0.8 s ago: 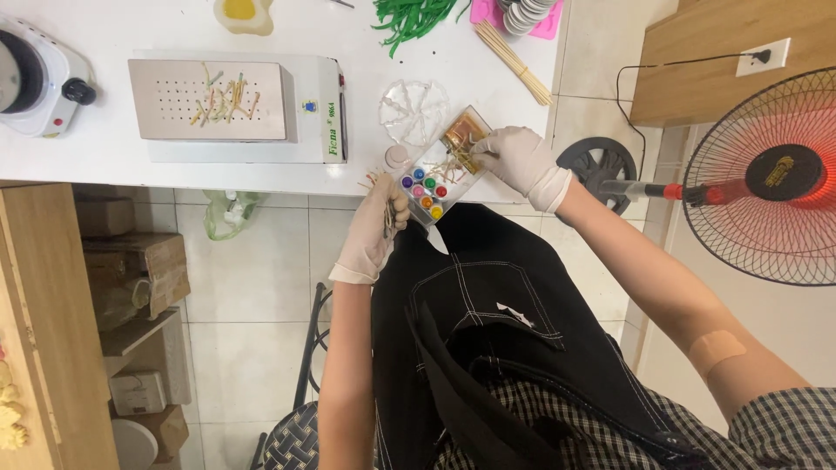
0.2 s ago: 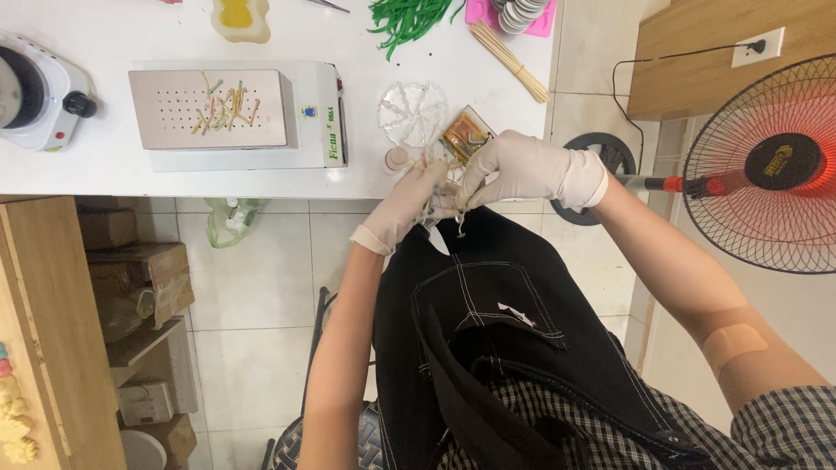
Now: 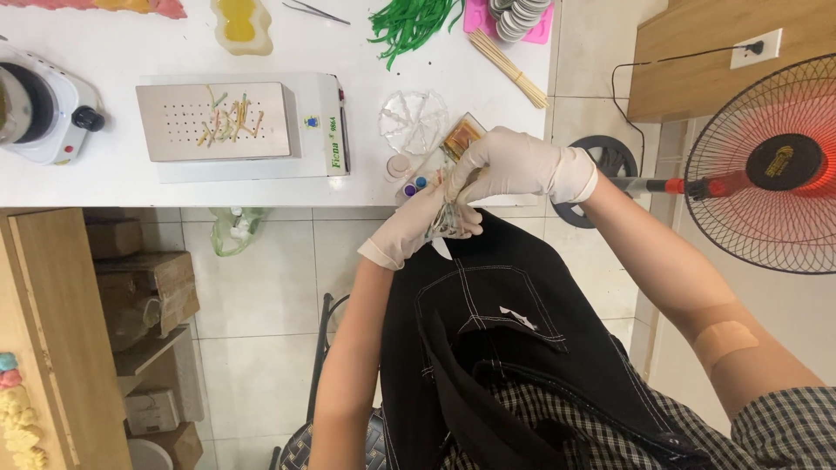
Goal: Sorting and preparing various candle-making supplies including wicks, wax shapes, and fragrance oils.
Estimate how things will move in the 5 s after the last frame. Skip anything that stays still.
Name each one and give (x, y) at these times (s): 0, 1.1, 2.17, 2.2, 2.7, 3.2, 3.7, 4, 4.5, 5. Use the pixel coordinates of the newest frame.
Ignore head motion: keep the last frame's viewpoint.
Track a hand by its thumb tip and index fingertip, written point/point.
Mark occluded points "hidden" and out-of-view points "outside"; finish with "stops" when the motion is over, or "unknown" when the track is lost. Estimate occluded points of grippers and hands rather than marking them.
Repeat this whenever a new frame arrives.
bundle of long candle wicks: (441, 219) (381, 237) (423, 219) (420, 218) (372, 239) (370, 241) (370, 244) (367, 246) (365, 248) (353, 255)
bunch of short wick pieces: (438, 175) (438, 175) hidden hidden (449, 179) (446, 175) (437, 173) (441, 170) (442, 162) (356, 132)
left hand: (451, 175)/(468, 199) (374, 198)/(387, 225) (421, 184)/(426, 209) (418, 185)/(423, 211) (367, 198)/(372, 227) (366, 201)/(370, 227) (364, 209)/(369, 234) (362, 210)/(367, 235) (359, 213)/(362, 238) (345, 220)/(349, 247)
right hand: (467, 202)/(454, 193) (437, 149)/(443, 150) (439, 183)/(438, 177) (439, 177)/(438, 171) (449, 195)/(452, 189) (453, 173)/(460, 169) (446, 162)/(447, 155) (449, 174)/(454, 169) (440, 172)/(450, 166) (364, 152)/(360, 149)

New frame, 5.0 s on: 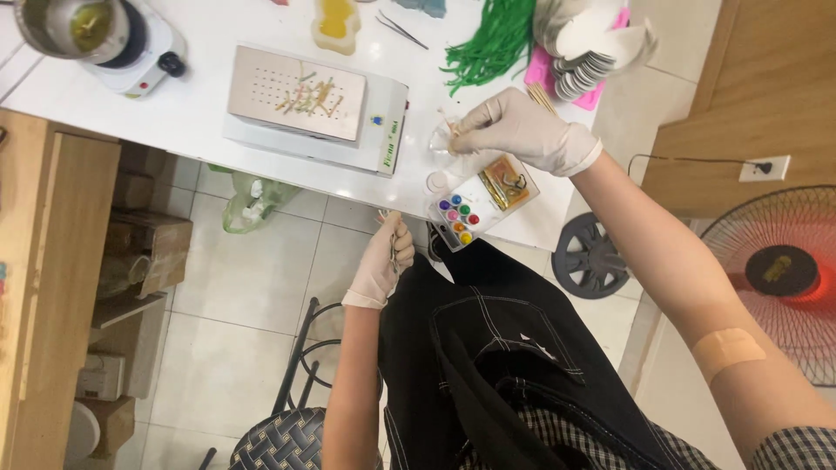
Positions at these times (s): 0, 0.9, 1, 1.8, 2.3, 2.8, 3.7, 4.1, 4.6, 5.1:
bundle of long candle wicks: (393, 245) (356, 278) (355, 278) (356, 279) (361, 276) (356, 284) (398, 224) (404, 225) (387, 246) (395, 252)
bunch of short wick pieces: (452, 131) (321, 87) (322, 90) (315, 86) (306, 103) stops
left hand: (396, 211)/(393, 237) (350, 247)/(356, 268) (348, 246)/(355, 267) (351, 247)/(355, 268) (356, 246)/(361, 266) (351, 253)/(356, 273) (390, 182)/(422, 194) (399, 188)/(406, 218) (387, 213)/(388, 236) (397, 217)/(396, 240)
right hand: (459, 148)/(452, 146) (330, 97)/(324, 91) (335, 94)/(326, 88) (317, 76)/(315, 77) (298, 103)/(298, 95) (278, 85)/(280, 92) (407, 208)/(405, 207) (481, 158)/(470, 154) (459, 207)/(467, 203) (479, 206)/(480, 193)

